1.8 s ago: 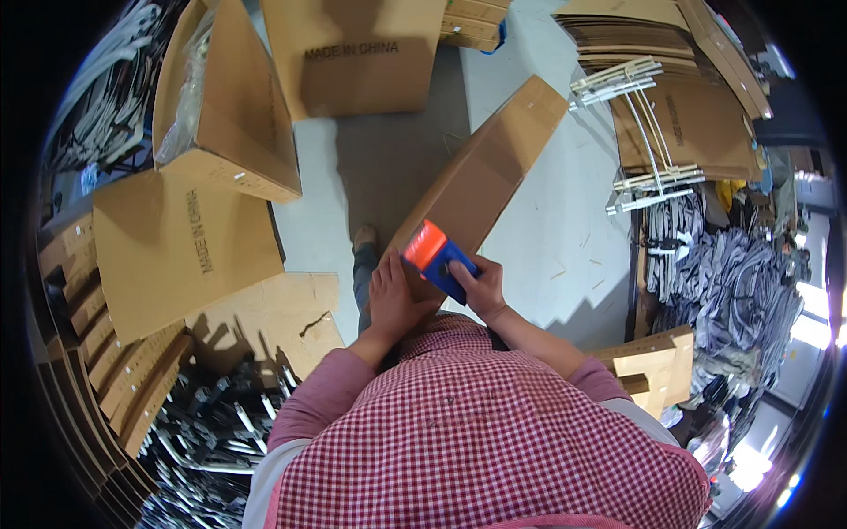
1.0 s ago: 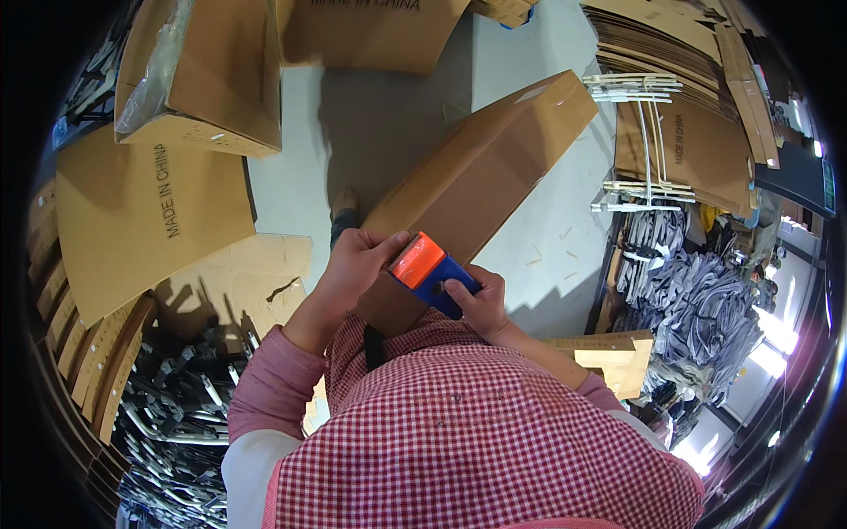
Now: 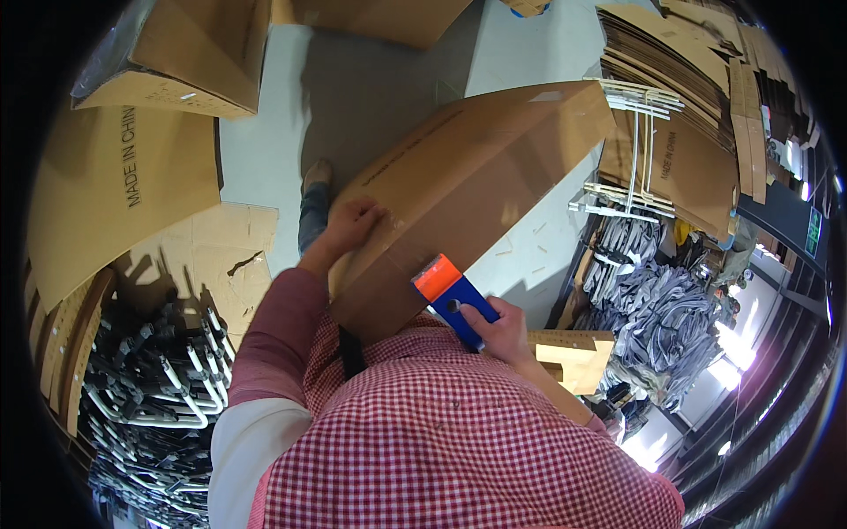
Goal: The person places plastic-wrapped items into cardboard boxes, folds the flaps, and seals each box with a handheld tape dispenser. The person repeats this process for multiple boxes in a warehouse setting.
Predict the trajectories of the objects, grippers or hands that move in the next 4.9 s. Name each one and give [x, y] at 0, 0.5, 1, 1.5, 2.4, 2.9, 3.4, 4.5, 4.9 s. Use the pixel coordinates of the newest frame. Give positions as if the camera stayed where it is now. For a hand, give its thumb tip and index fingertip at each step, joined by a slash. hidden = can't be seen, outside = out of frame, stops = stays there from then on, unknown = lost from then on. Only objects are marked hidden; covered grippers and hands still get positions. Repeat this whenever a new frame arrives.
blue and orange tape dispenser: [454, 299] [456, 300] [426, 271] [482, 327] [431, 253] [459, 249] [455, 331] [413, 391] [393, 372]
taped flat cardboard box: [463, 192] [464, 196] [503, 173] [502, 187] [451, 171] [468, 176] [526, 257] [502, 265] [502, 265]
left hand: [380, 213]/[380, 213] [380, 194]/[354, 173] [389, 286]/[335, 231] [368, 285]/[329, 219] [377, 223]/[343, 193] [407, 179]/[419, 207] [453, 349]/[467, 321] [457, 304]/[456, 299] [450, 297]/[465, 296]
right hand: [463, 307]/[474, 317] [461, 309]/[471, 312] [439, 294]/[440, 285] [492, 346]/[491, 335] [415, 243]/[407, 255] [447, 242]/[440, 258] [455, 328]/[443, 328] [415, 404]/[401, 396] [391, 389]/[383, 377]

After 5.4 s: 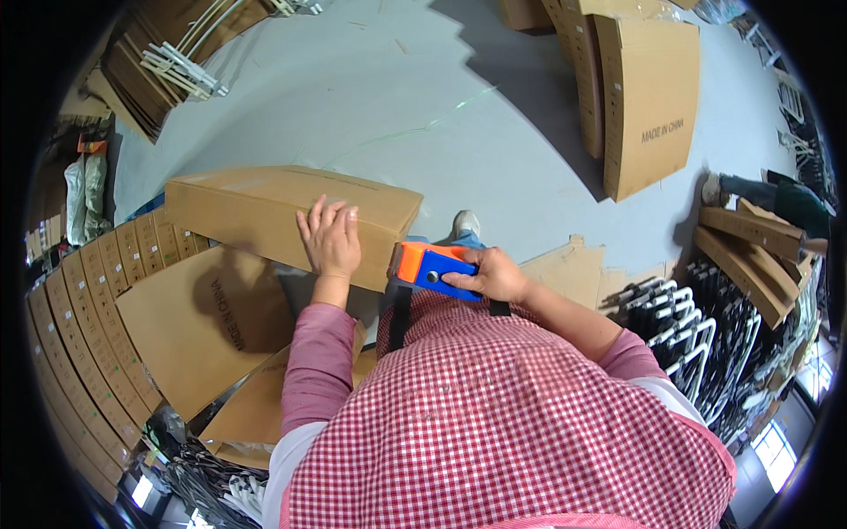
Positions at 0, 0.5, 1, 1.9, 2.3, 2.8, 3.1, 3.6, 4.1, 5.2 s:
blue and orange tape dispenser: [434, 270] [466, 266] [439, 235] [434, 168] [420, 91] [490, 99] [467, 25] outside outside [157, 243]
taped flat cardboard box: [294, 218] [299, 217] [278, 225] [250, 207] [267, 170] [280, 119] [309, 24] outside outside outside
flat cardboard box with wrapped item: [205, 321] [205, 321] [205, 321] [205, 321] [205, 321] [205, 321] [205, 321] [205, 321] [205, 321] [199, 347]
left hand: [353, 215]/[352, 208] [346, 209]/[345, 210] [360, 228]/[356, 228] [214, 200]/[215, 202] [183, 223]/[178, 251] [192, 176]/[201, 176] [230, 85]/[239, 89] outside [236, 184]/[240, 198] [166, 300]/[168, 307]
right hand: [449, 282]/[462, 276] [469, 275]/[487, 271] [433, 220]/[410, 224] [406, 177]/[423, 184] [390, 107]/[411, 112] [461, 98]/[476, 113] [445, 18]/[454, 35] outside outside [143, 267]/[154, 248]

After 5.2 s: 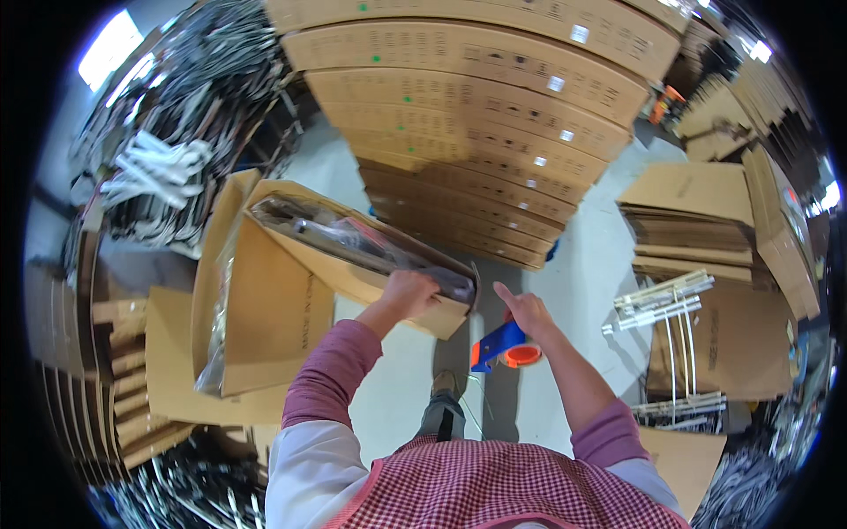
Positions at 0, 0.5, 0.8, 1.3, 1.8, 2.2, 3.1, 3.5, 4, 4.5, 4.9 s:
blue and orange tape dispenser: [504, 348] [497, 413] [566, 460] [614, 467] [619, 451] [626, 444] [606, 471] [605, 459] [611, 455] [649, 440] [630, 451]
flat cardboard box with wrapped item: [364, 258] [361, 321] [450, 386] [520, 411] [519, 382] [514, 375] [520, 399] [527, 387] [556, 390] [563, 392] [546, 389]
left hand: [437, 305]/[428, 295] [426, 366]/[422, 360] [530, 450]/[526, 447] [495, 416]/[519, 387] [413, 294]/[402, 293] [395, 285]/[411, 295] [452, 329]/[431, 332] [499, 357]/[489, 343] [545, 401]/[542, 402] [635, 400]/[633, 395] [554, 413]/[571, 416]
right hand: [498, 296]/[506, 317] [488, 373]/[497, 376] [577, 439]/[577, 441] [623, 442]/[628, 445] [632, 422]/[638, 428] [633, 414]/[644, 415] [624, 437]/[627, 444] [631, 421]/[628, 444] [631, 428]/[630, 429] [612, 430]/[619, 431] [607, 443]/[614, 430]

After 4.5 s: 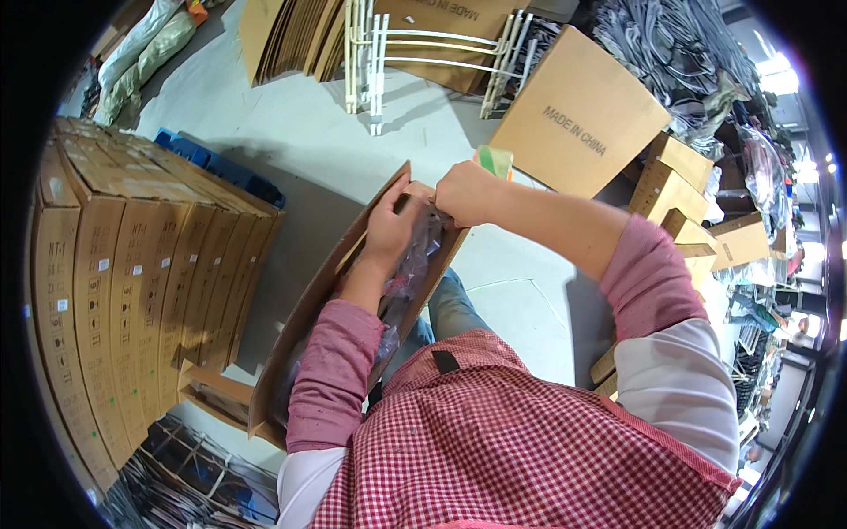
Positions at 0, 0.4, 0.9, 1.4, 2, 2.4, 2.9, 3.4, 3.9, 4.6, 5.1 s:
blue and orange tape dispenser: [494, 163] [493, 202] [496, 194] [454, 201] [485, 206] [496, 193] [482, 186] [519, 183] [505, 196] [490, 200] [466, 213]
flat cardboard box with wrapped item: [364, 298] [360, 311] [349, 340] [311, 300] [315, 332] [344, 280] [350, 282] [355, 350] [349, 337] [347, 325] [336, 310]
open flat cardboard box with wrapped item: [218, 394] [218, 394] [218, 394] [218, 394] [218, 394] [273, 431] [281, 488] [293, 493] stops
left hand: [413, 188]/[411, 179] [406, 284]/[417, 262] [384, 399]/[364, 387] [276, 416]/[272, 433] [300, 429]/[276, 419] [284, 413]/[271, 397] [281, 528]/outside [305, 431]/[316, 441] [341, 414]/[321, 409] [331, 434]/[317, 426] [280, 385]/[260, 398]
right hand: [451, 220]/[459, 206] [460, 243]/[456, 212] [485, 221]/[449, 221] [437, 182]/[422, 190] [473, 191]/[446, 199] [485, 175]/[456, 182] [470, 193]/[449, 190] [505, 211]/[480, 200] [503, 199]/[449, 188] [466, 209]/[456, 197] [424, 196]/[439, 195]

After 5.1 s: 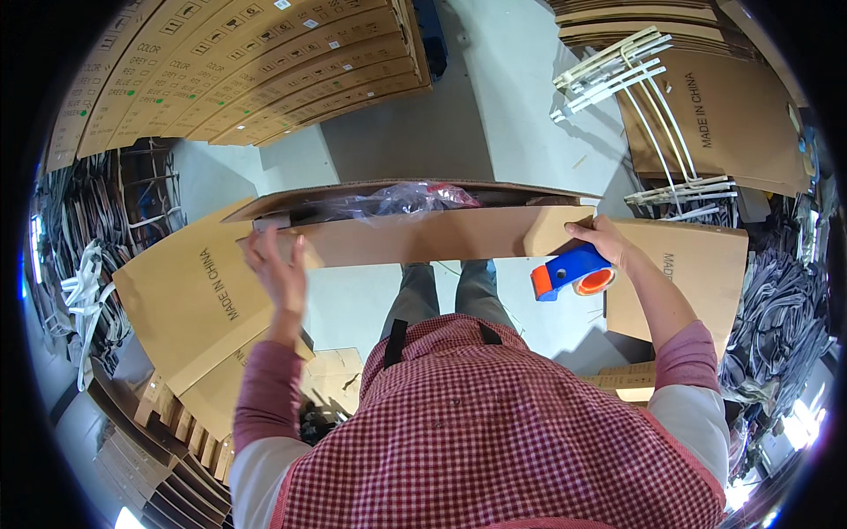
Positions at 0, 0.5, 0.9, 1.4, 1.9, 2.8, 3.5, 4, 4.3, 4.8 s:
blue and orange tape dispenser: [573, 272] [569, 293] [582, 298] [439, 111] [403, 156] [361, 160] [308, 172] [317, 174] [540, 173] [553, 213]
flat cardboard box with wrapped item: [417, 227] [420, 243] [414, 244] [375, 265] [399, 254] [387, 263] [367, 243] [446, 241] [433, 244] [451, 242]
left hand: [301, 230]/[270, 222] [413, 225]/[402, 224] [429, 224]/[418, 214] [362, 249]/[325, 244] [391, 243]/[374, 230] [421, 285]/[409, 252] [338, 274]/[333, 259] [317, 254]/[305, 243] [326, 250]/[312, 242] [445, 273]/[468, 211]
right hand: [566, 229]/[569, 235] [567, 246]/[568, 258] [583, 284]/[585, 264] [452, 146]/[451, 141] [401, 197]/[411, 190] [352, 201]/[365, 191] [304, 222]/[307, 206] [317, 229]/[316, 216] [506, 199]/[501, 171] [521, 246]/[550, 212]

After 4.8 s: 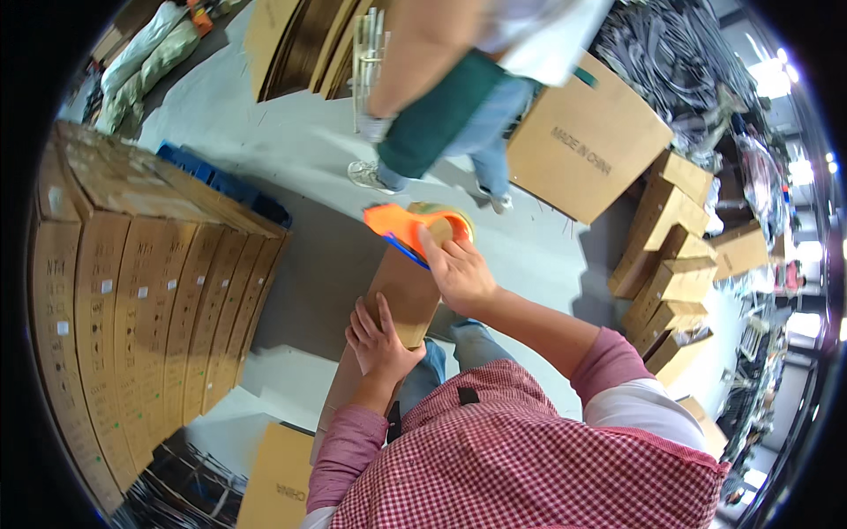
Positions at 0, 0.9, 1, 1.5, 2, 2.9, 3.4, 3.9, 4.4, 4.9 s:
blue and orange tape dispenser: [417, 230] [446, 242] [464, 227] [428, 236] [424, 236] [416, 341] [421, 324] [422, 382] [436, 315] [432, 321]
flat cardboard box with wrapped item: [386, 324] [387, 306] [386, 308] [372, 310] [370, 334] [366, 365] [372, 349] [379, 358] [385, 356] [386, 344]
left hand: [415, 343]/[376, 293] [405, 335]/[348, 308] [404, 334]/[345, 312] [396, 332]/[336, 308] [382, 411]/[325, 393] [386, 404]/[333, 394] [377, 460]/[326, 450] [381, 452]/[335, 445] [391, 451]/[345, 454] [402, 451]/[351, 445]
right hand: [427, 274]/[413, 233] [457, 235]/[453, 248] [456, 231]/[458, 242] [398, 268]/[419, 265] [396, 264]/[405, 264] [389, 358]/[400, 347] [388, 352]/[405, 342] [415, 381]/[431, 377] [406, 332]/[424, 323] [405, 343]/[418, 338]

